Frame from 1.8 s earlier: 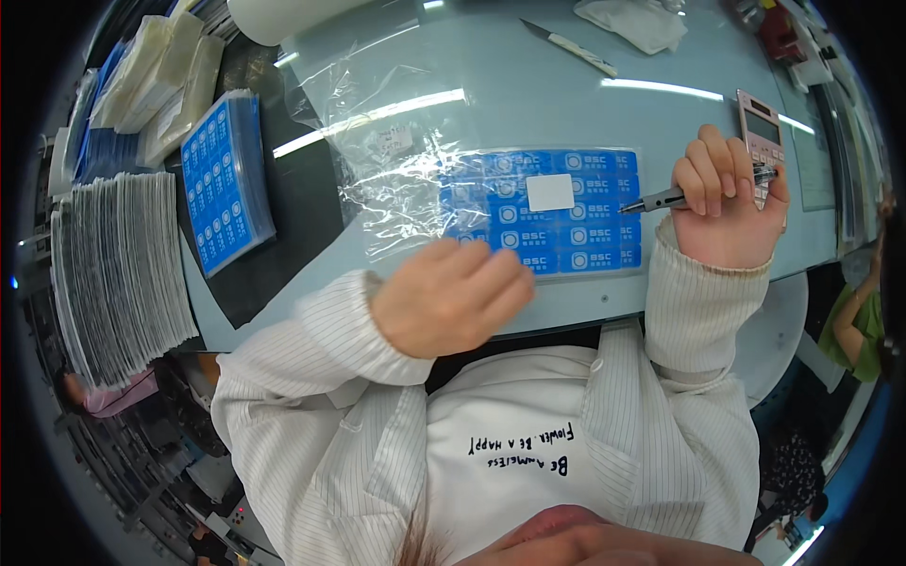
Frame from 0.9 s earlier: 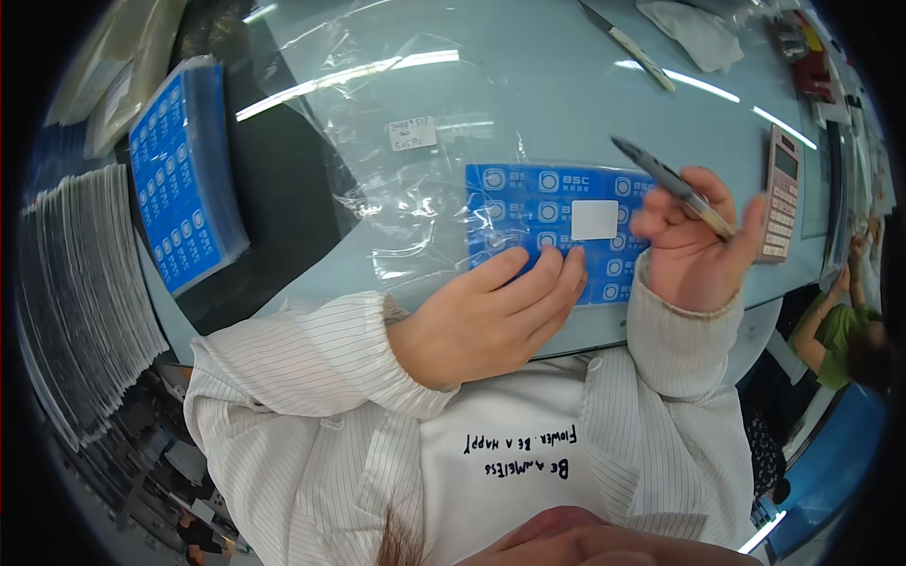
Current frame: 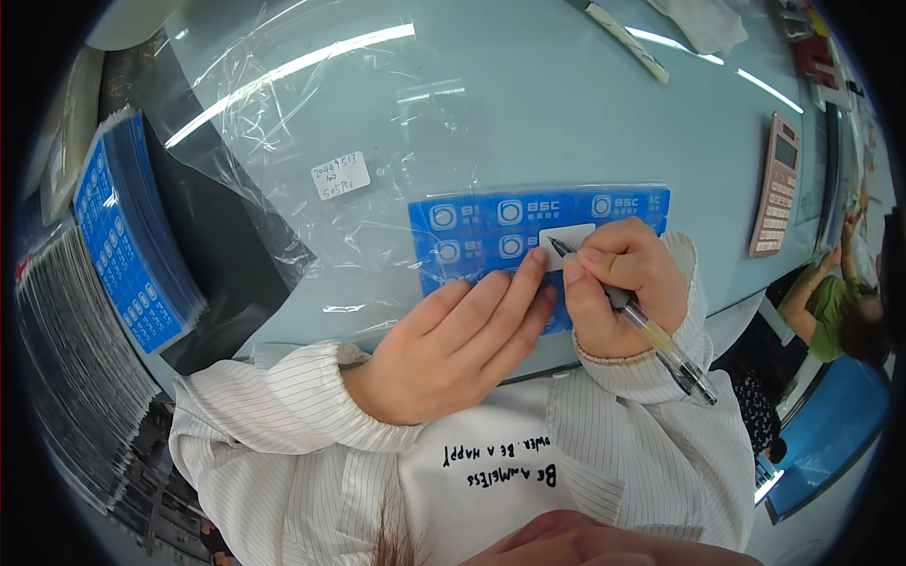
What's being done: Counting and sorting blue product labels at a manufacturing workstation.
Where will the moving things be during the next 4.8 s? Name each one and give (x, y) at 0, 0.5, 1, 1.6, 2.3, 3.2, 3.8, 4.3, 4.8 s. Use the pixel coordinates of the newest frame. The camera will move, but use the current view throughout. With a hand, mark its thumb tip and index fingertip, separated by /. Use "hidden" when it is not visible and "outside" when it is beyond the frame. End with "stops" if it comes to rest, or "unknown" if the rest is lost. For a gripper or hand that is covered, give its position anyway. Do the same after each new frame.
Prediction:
grey and clear gel pen: (633, 313) (627, 313) (636, 315) (643, 313) (654, 307) (646, 309) (649, 314) (663, 308) (664, 300)
left hand: (504, 326)/(530, 292) (505, 325)/(528, 292) (513, 326)/(529, 294) (518, 324)/(532, 296) (514, 319)/(539, 294) (526, 327)/(533, 297) stops
right hand: (567, 264)/(593, 264) (562, 265)/(587, 265) (579, 262)/(595, 269) (584, 262)/(599, 268) (598, 257)/(616, 264) (581, 258)/(605, 262) (583, 258)/(606, 267) (610, 256)/(625, 262) (606, 251)/(625, 258)

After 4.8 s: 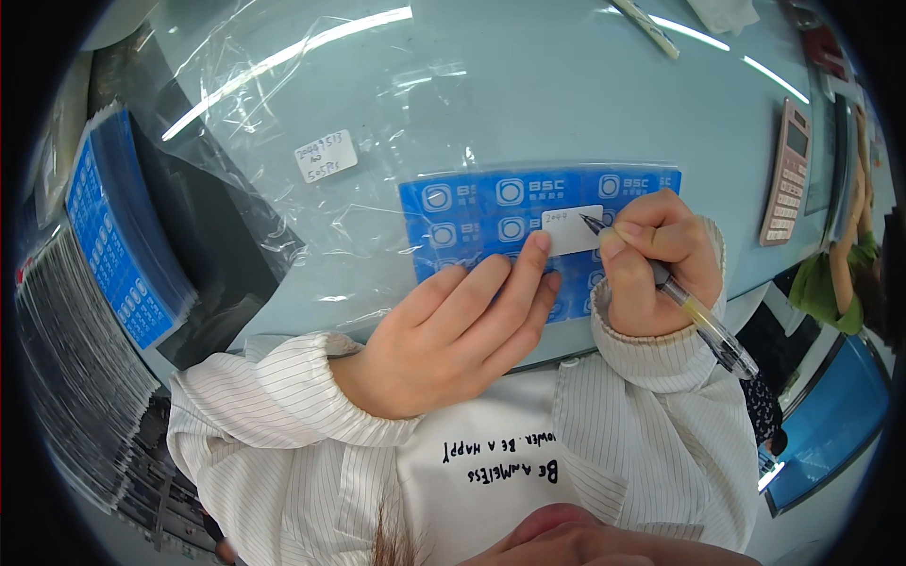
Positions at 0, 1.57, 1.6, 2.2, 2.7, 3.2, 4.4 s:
grey and clear gel pen: (675, 290) (673, 294) (673, 295) (673, 296) (675, 298) (697, 291) (641, 326)
right hand: (614, 237)/(635, 245) (608, 239)/(628, 249) (609, 239)/(630, 248) (612, 239)/(631, 250) (615, 237)/(636, 249) (644, 238)/(660, 244) (583, 265)/(603, 282)

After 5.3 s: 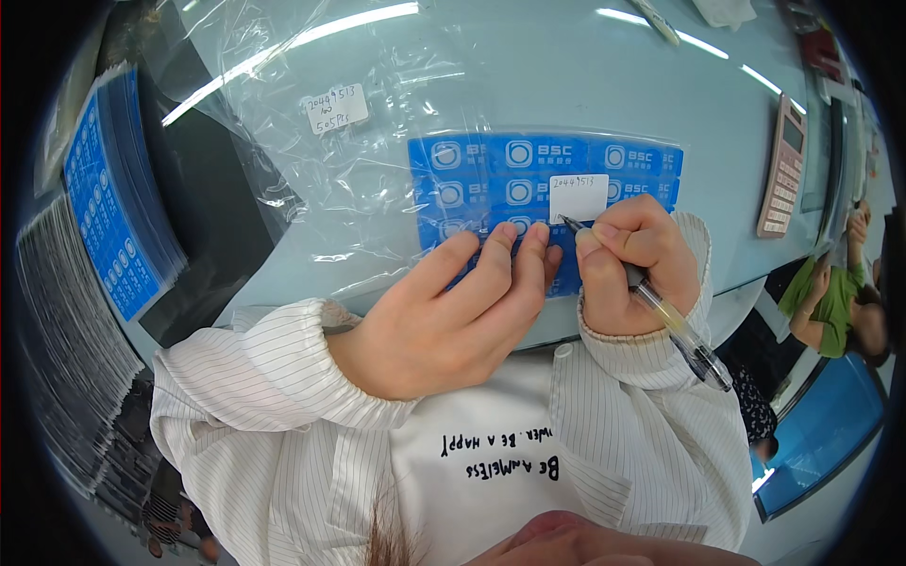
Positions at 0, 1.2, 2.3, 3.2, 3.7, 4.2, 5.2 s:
grey and clear gel pen: (651, 297) (657, 302) (702, 334) (761, 312) (737, 294) (726, 296) (740, 248)
bagged blue label pack with white sticker: (546, 214) (546, 214) (564, 192) (550, 201) (554, 204) (531, 176) hidden
clear plastic bag with handwritten tag: (334, 122) (334, 122) (334, 122) (277, 24) (270, 53) stops
left hand: (520, 297)/(537, 256) (525, 293)/(540, 254) (528, 276)/(525, 244) (301, 133)/(307, 96) (423, 303)/(370, 207) (470, 274)/(434, 210) unknown
right hand: (591, 238)/(612, 254) (603, 238)/(617, 250) (680, 209)/(694, 216) (741, 210)/(744, 211) (703, 192)/(700, 156) (693, 180)/(684, 154) (736, 157)/(716, 134)

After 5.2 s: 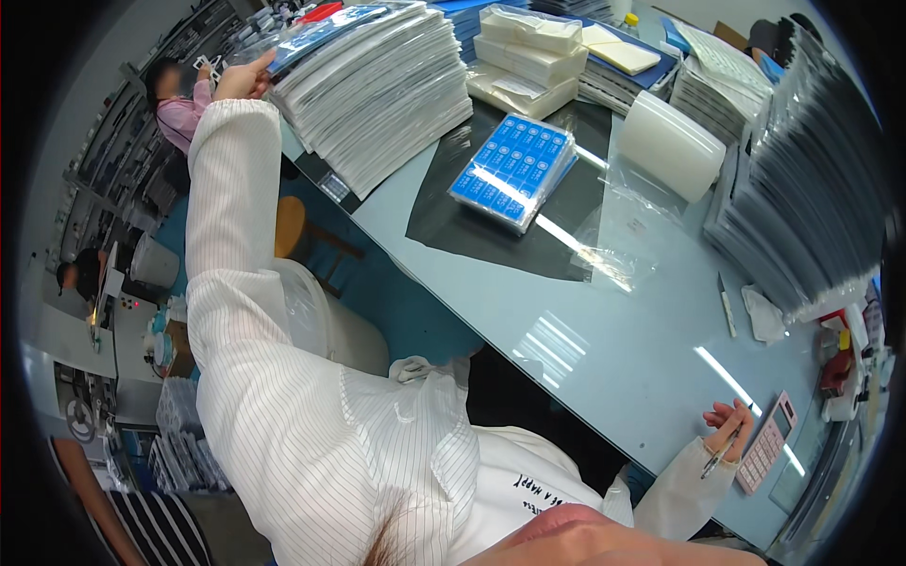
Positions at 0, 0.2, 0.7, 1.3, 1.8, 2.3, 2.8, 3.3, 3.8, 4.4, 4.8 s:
grey and clear gel pen: (726, 443) (726, 445) (738, 417) (724, 389) (749, 377) (770, 366) stops
clear plastic bag with handwritten tag: (631, 231) (631, 231) (631, 231) (631, 231) (631, 231) (631, 231) (571, 329) (513, 199) (414, 191) (435, 208) (435, 208)
left hand: (271, 48)/(270, 63) (268, 55)/(248, 72) (497, 199)/(486, 194) (478, 174)/(466, 153) (466, 166)/(462, 153) (460, 173)/(446, 145) (567, 318)/(583, 234) (492, 207)/(474, 136) (392, 187)/(388, 134) (474, 156)/(469, 147) (480, 131)/(481, 144)
right hand: (740, 409)/(734, 401) (738, 409)/(735, 401) (735, 412)/(762, 399) (716, 396)/(713, 385) (769, 374)/(780, 362) (646, 245)/(662, 232) (607, 337)/(601, 298) (600, 335)/(606, 296) (593, 357)/(607, 318) (550, 238)/(568, 227) (489, 190)/(507, 188)

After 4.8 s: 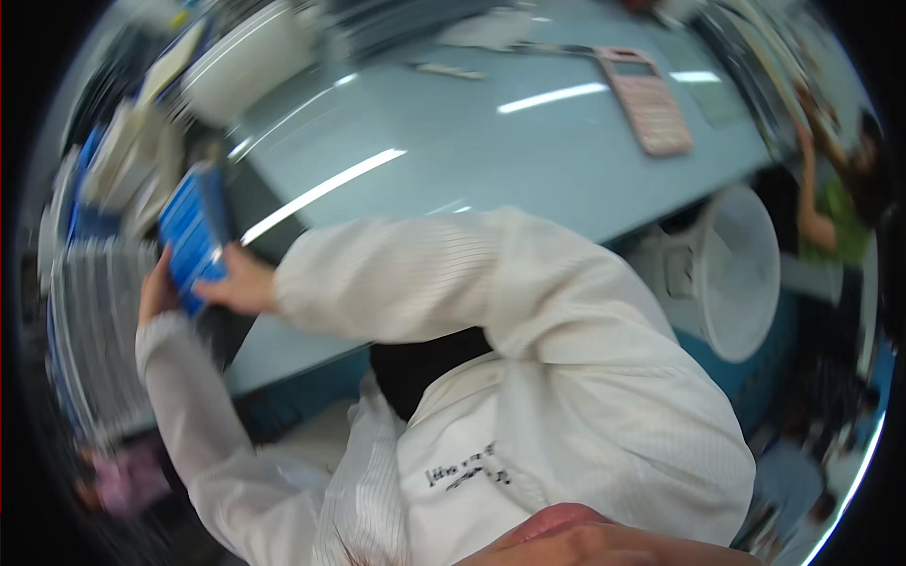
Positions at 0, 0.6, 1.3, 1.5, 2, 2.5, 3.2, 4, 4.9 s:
thick stack of blue label sheets: (194, 238) (199, 228) (333, 243) (410, 252) (419, 254) (398, 251) (402, 248) (393, 258) (400, 256)
blue label sheet: hidden hidden hidden hidden (425, 252) (408, 250) (438, 248) (529, 165) (476, 126)
blue label sheet: hidden hidden hidden hidden hidden hidden hidden (425, 250) (537, 154)
left hand: (170, 244)/(186, 245) (174, 224)/(195, 242) (253, 271)/(293, 242) (321, 307)/(372, 262) (383, 325)/(440, 256) (383, 325)/(400, 253) (409, 326)/(410, 256) (398, 333)/(400, 264) (396, 333)/(406, 268)
right hand: (195, 285)/(215, 253) (189, 306)/(222, 264) (327, 280)/(353, 214) (434, 261)/(419, 222) (457, 271)/(448, 225) (441, 276)/(454, 208) (506, 287)/(509, 285) (586, 193)/(598, 170) (587, 197)/(611, 170)

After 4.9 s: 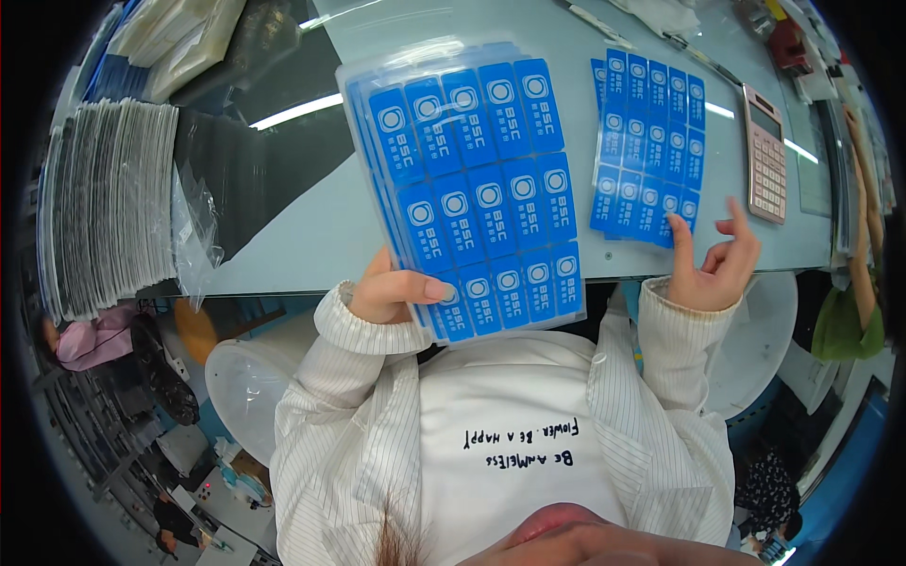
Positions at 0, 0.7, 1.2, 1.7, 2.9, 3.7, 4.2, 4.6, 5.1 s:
thick stack of blue label sheets: (470, 195) (448, 201) (467, 196) (452, 195) (465, 192) (444, 194) (459, 186) (454, 183) (470, 207)
blue label sheet: (486, 202) (559, 188) (642, 163) (642, 163) hidden hidden hidden hidden hidden
blue label sheet: hidden hidden (492, 203) (539, 198) hidden hidden hidden hidden hidden
blue label sheet: hidden hidden hidden (464, 230) (653, 148) (654, 145) hidden hidden hidden
blue label sheet: hidden hidden hidden hidden (482, 196) (534, 197) (648, 151) hidden hidden
blue label sheet: hidden hidden hidden hidden hidden hidden (509, 197) (673, 137) (653, 151)
left hand: (442, 286)/(469, 209) (456, 289)/(468, 205) (458, 293)/(473, 208) (458, 287)/(471, 203) (438, 277)/(468, 201) (455, 284)/(465, 203) (462, 290)/(470, 206) (446, 294)/(474, 209) (469, 313)/(485, 229)
right hand: (681, 215)/(713, 202) (650, 249)/(650, 236) (656, 253)/(686, 233) (636, 264)/(634, 248) (688, 216)/(722, 197) (652, 247)/(645, 236) (651, 255)/(682, 219) (667, 238)/(687, 217) (579, 305)/(596, 292)

